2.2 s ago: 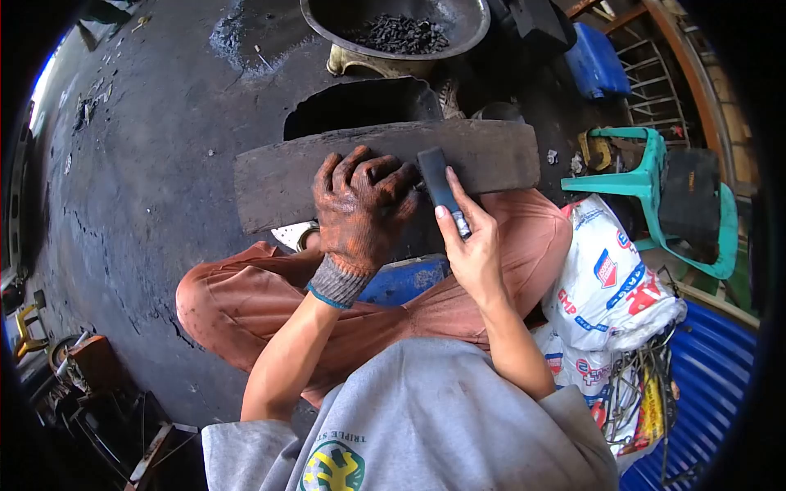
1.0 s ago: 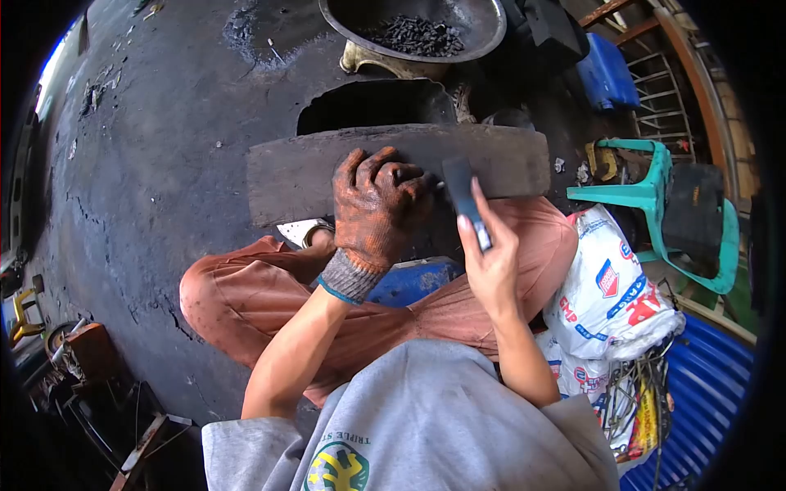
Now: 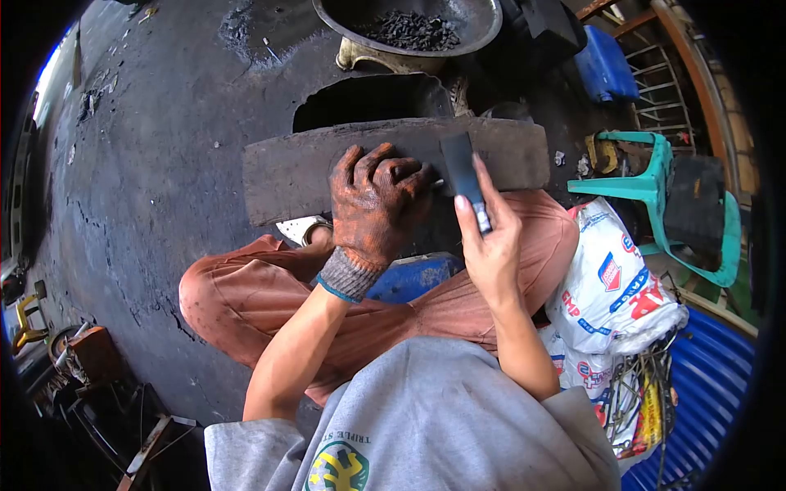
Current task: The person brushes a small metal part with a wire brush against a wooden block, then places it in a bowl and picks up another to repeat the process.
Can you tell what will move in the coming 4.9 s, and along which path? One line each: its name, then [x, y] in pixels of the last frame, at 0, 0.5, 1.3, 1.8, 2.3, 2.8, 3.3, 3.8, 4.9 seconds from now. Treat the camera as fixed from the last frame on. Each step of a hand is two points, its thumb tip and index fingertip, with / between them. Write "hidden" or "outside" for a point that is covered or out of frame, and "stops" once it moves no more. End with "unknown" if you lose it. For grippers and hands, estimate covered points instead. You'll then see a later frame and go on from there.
wire brush: [465, 183] [455, 208] [505, 192] [587, 193] [574, 179] [581, 167] [576, 168] [570, 175] [411, 173]
small metal bolt: [436, 183] [427, 178] [363, 96] hidden hidden hidden hidden hidden hidden
left hand: [423, 200]/[427, 170] [420, 200]/[426, 174] [347, 114]/[351, 88] [394, 30]/[386, 18] [384, 21]/[382, 19] [385, 25]/[376, 19] [394, 14]/[379, 18] [380, 90]/[371, 72] [381, 192]/[379, 174]
right hand: [459, 197]/[472, 159] [452, 224]/[462, 187] [503, 204]/[512, 174] [580, 202]/[592, 194] [570, 185]/[581, 179] [577, 168]/[586, 164] [571, 167]/[581, 165] [566, 180]/[577, 169] [412, 189]/[416, 155]

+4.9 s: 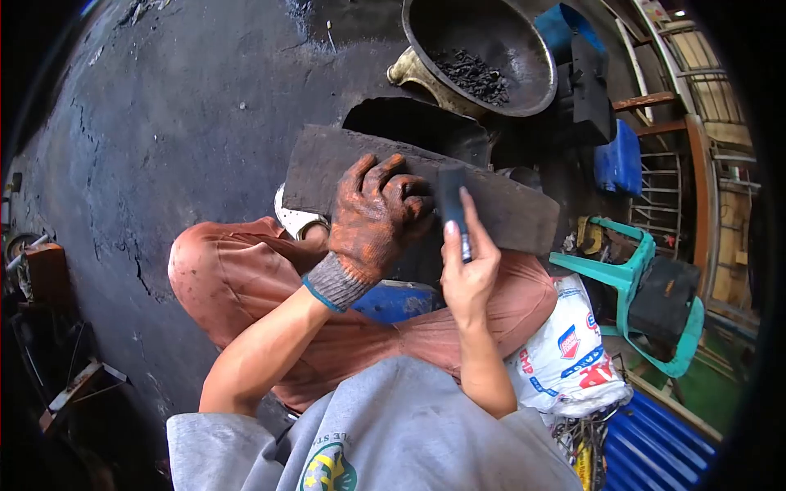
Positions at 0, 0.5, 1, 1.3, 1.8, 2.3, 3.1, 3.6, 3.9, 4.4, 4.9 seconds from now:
wire brush: [454, 212] [456, 252] [451, 224] [481, 248] [460, 248] [456, 219] [484, 243] [458, 255] [456, 254] [477, 259] [475, 227]
left hand: [420, 219]/[425, 202] [421, 219]/[424, 203] [422, 215]/[416, 206] [427, 216]/[429, 198] [418, 213]/[422, 198] [416, 206]/[415, 195] [423, 221]/[426, 206] [417, 222]/[417, 207] [413, 214]/[405, 194] [425, 224]/[429, 195] [422, 222]/[427, 212]
right hand: [452, 227]/[463, 197] [453, 266]/[462, 236] [446, 239]/[457, 209] [468, 267]/[489, 232] [452, 264]/[466, 233] [444, 236]/[460, 207] [478, 254]/[494, 229] [454, 266]/[468, 235] [451, 265]/[467, 235] [472, 277]/[488, 246] [482, 242]/[489, 206]

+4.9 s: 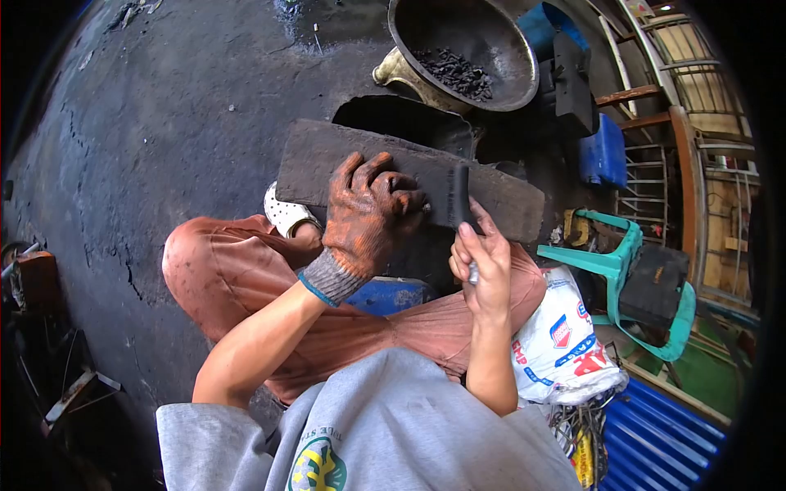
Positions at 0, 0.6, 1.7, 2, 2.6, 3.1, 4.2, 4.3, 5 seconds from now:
wire brush: [462, 214] [436, 205] [469, 239] [441, 234] [441, 203] [451, 212] [437, 197] [438, 216] [441, 223]
left hand: [411, 211]/[415, 201] [410, 216]/[411, 202] [412, 209]/[407, 197] [412, 216]/[418, 194] [408, 207]/[414, 195] [403, 198]/[400, 180] [401, 199]/[397, 183] [402, 198]/[397, 181] [410, 215]/[418, 195]
right hand: [470, 227]/[475, 193] [438, 221]/[442, 191] [465, 253]/[473, 222] [439, 250]/[448, 218] [446, 223]/[450, 200] [449, 227]/[458, 197] [440, 209]/[443, 189] [442, 227]/[444, 206] [441, 239]/[446, 216]

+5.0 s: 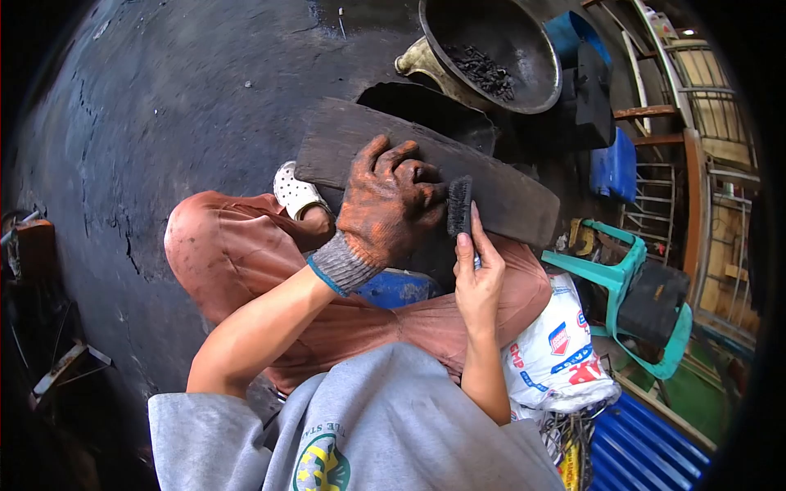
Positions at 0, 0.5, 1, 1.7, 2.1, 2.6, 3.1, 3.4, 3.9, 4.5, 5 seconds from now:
wire brush: [462, 218] [460, 202] [460, 197] [463, 244] [460, 226] [474, 185] [424, 212] [562, 236] [398, 157] [313, 177] [555, 240]
small metal bolt: [445, 199] [442, 192] [443, 189] [448, 203] [445, 191] [447, 203] [329, 78] [312, 69] [254, 49] [300, 58] [406, 156]
left hand: [432, 207]/[442, 187] [422, 206]/[433, 188] [428, 202]/[433, 188] [433, 209]/[444, 189] [427, 205]/[441, 187] [431, 207]/[441, 193] [315, 111]/[317, 87] [296, 87]/[299, 65] [253, 84]/[258, 54] [300, 91]/[308, 58] [441, 210]/[463, 198]
right hand: [460, 234]/[466, 211] [460, 218]/[469, 191] [461, 211]/[469, 184] [460, 261]/[472, 229] [457, 238]/[468, 211] [473, 199]/[480, 173] [414, 229]/[423, 192] [558, 242]/[558, 240] [390, 188]/[392, 160] [333, 213]/[324, 182] [549, 250]/[555, 237]

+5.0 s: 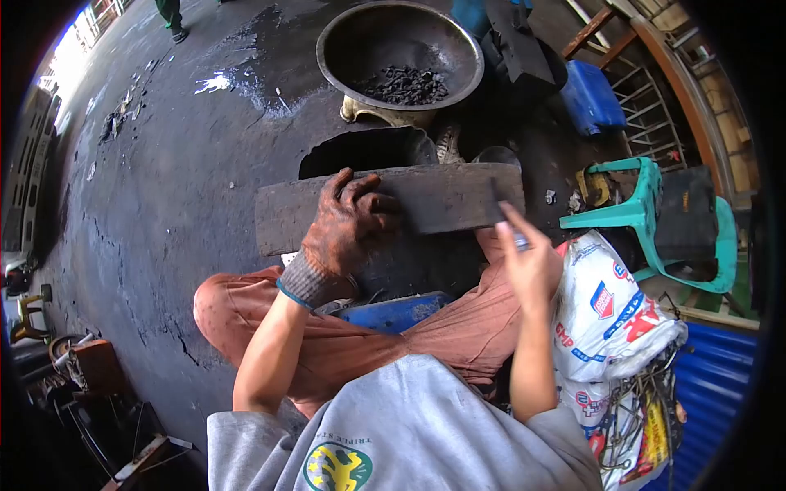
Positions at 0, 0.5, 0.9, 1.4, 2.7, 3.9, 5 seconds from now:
wire brush: [506, 211] [420, 249] [425, 242] [408, 261] [396, 215] [387, 195] [399, 207]
small metal bolt: [304, 213] [389, 231] [388, 226] [374, 237] [373, 203] stops
left hand: [382, 235]/[396, 215] [381, 247]/[380, 211] [361, 228]/[367, 199] [367, 247]/[362, 215] [375, 230]/[374, 206] [370, 216]/[368, 204] [376, 218]/[372, 203]
right hand: [501, 224]/[508, 207] [435, 253]/[419, 236] [436, 248]/[426, 229] [421, 267]/[411, 247] [398, 229]/[400, 211] [389, 211]/[393, 192] [399, 221]/[402, 204]

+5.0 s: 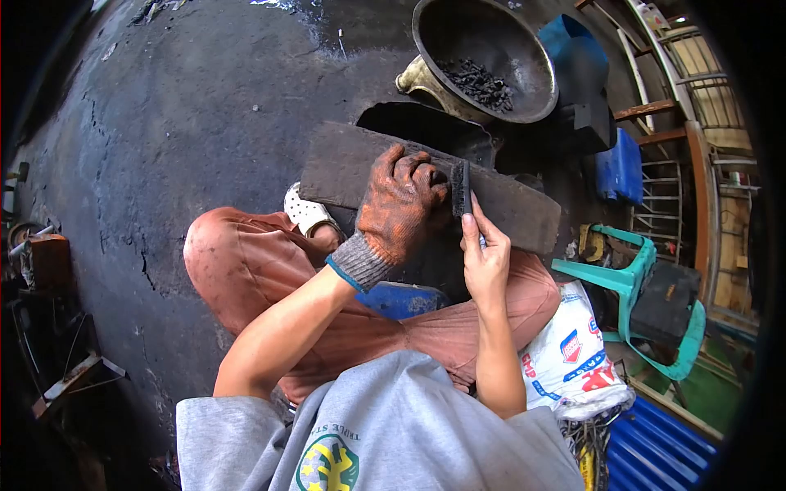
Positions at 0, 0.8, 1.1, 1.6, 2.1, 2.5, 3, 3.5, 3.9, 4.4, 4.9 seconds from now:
wire brush: [464, 203] [470, 202] [477, 232] [469, 231] [472, 237] [476, 217] [479, 218] [480, 238] [476, 213] [471, 229] [470, 222]
small metal bolt: [446, 188] [453, 193] [457, 196] [458, 197] [462, 201] [461, 198] [459, 198] [465, 205] [458, 197] stops
right hand: [463, 217]/[465, 200] [472, 214]/[472, 197] [482, 244]/[477, 224] [470, 246]/[474, 226] [473, 253]/[476, 236] [475, 229]/[481, 212] [479, 231]/[481, 212] [479, 252]/[482, 232] [477, 226]/[481, 204] [473, 243]/[475, 219] [471, 235]/[475, 214]

